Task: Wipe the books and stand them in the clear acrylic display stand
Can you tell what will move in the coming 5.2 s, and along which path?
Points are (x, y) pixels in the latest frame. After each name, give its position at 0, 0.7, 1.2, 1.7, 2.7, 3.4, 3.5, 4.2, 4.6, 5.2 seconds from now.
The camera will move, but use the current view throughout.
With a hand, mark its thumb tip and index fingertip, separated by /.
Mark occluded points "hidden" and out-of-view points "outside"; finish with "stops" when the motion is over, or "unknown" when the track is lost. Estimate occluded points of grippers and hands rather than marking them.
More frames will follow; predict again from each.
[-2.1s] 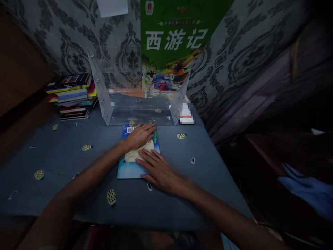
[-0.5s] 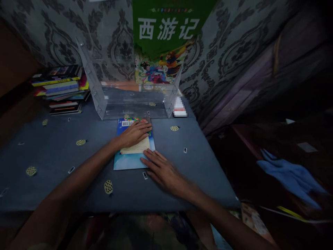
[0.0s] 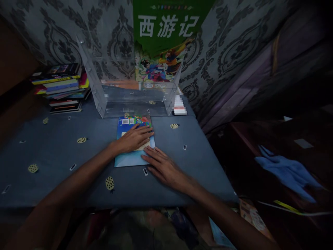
blue children's book with cartoon carp cover: (135, 140) (135, 141) (138, 157) (141, 172) (140, 128) (143, 140) stops
left hand: (149, 138)/(155, 134) (133, 135)/(134, 125) (136, 151)/(136, 138) (137, 164)/(139, 149) (111, 107)/(124, 108) (129, 133)/(127, 123) (129, 133)/(128, 127) (133, 131)/(131, 123) (133, 128)/(132, 121) (139, 127)/(140, 120)
right hand: (148, 167)/(139, 157) (148, 167)/(142, 153) (153, 194)/(146, 175) (165, 199)/(150, 192) (151, 130)/(148, 129) (150, 136)/(152, 136) (151, 137)/(153, 136) (155, 134)/(151, 129) (153, 129)/(150, 124) (151, 127)/(149, 121)

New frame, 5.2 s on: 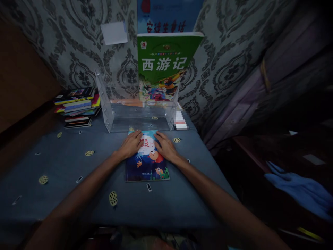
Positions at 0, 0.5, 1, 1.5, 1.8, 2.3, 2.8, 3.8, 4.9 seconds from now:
left hand: (143, 141)/(143, 134) (149, 140)/(152, 134) (152, 139)/(160, 134) (153, 139)/(160, 134) (155, 140)/(160, 136) (157, 142)/(160, 137) (157, 145)/(161, 143) (158, 160)/(163, 157) (159, 173)/(165, 171)
right hand: (154, 141)/(152, 136) (154, 141)/(152, 135) (157, 141)/(155, 137) (158, 143)/(155, 138) (159, 148)/(155, 141) (159, 152)/(155, 146) (161, 159)/(156, 150) (166, 177)/(158, 167) (170, 190)/(161, 180)

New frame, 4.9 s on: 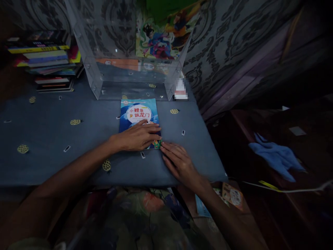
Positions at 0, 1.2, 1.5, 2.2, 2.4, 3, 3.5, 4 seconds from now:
blue children's book with cartoon carp cover: (139, 122) (139, 122) (139, 122) (139, 122) (139, 122) (138, 125) (139, 123) (147, 123)
left hand: (155, 142)/(161, 140) (149, 162)/(156, 150) (141, 163)/(146, 151) (126, 161)/(131, 151) (126, 154)/(130, 145) (122, 112)/(122, 108) (129, 105)/(130, 105) (136, 94)/(146, 98)
right hand: (165, 157)/(156, 148) (161, 158)/(153, 150) (161, 158)/(152, 153) (142, 161)/(133, 152) (139, 156)/(131, 145) (143, 128)/(144, 118) (144, 127)/(144, 117) (158, 109)/(152, 106)

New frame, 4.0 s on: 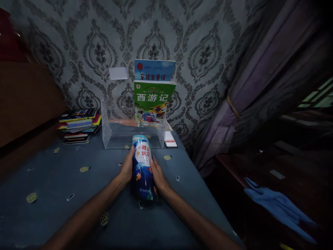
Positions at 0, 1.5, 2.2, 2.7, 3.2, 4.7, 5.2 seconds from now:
blue children's book with cartoon carp cover: (143, 169) (147, 168) (146, 171) (146, 176) (151, 164) (144, 150) (144, 149)
left hand: (135, 145)/(142, 148) (136, 150)/(144, 152) (137, 150)/(148, 154) (137, 149)/(146, 154) (141, 147)/(142, 149) unknown
right hand: (150, 157)/(147, 154) (153, 166)/(153, 157) unknown

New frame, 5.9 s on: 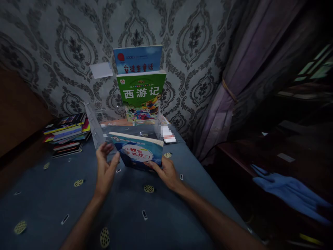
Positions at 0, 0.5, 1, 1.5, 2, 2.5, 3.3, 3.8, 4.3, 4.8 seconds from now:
blue children's book with cartoon carp cover: (138, 155) (133, 167) (133, 165) (138, 152) (143, 88) (143, 89) (141, 91) (140, 99) stops
left hand: (124, 157)/(118, 146) (124, 159)/(124, 159) (124, 161)/(125, 160) (123, 154)/(124, 152) (122, 99)/(122, 90) (124, 98)/(125, 90) (125, 100)/(126, 100) (127, 109)/(119, 98) (128, 110)/(122, 102) (129, 110)/(127, 106)
right hand: (149, 161)/(147, 161) (150, 165)/(146, 161) (150, 164)/(146, 159) (152, 154)/(148, 149) (156, 94)/(158, 92) (154, 92)/(155, 85) (152, 93)/(153, 88) (156, 99)/(157, 92) (155, 107)/(154, 96) (156, 107)/(154, 96)

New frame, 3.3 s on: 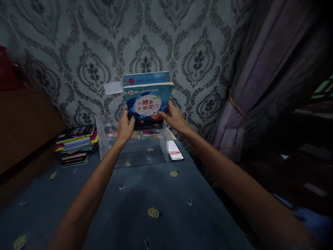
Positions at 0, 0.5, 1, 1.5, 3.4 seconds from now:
blue children's book with cartoon carp cover: (148, 109) (147, 115) stops
left hand: (132, 117)/(133, 116) (134, 125)/(126, 113) (135, 125)/(130, 117) (136, 125)/(133, 121) (132, 101)/(132, 97)
right hand: (158, 112)/(160, 106) (161, 116)/(163, 109) (161, 123)/(160, 112) (162, 123)/(160, 112) (163, 91)/(159, 90)

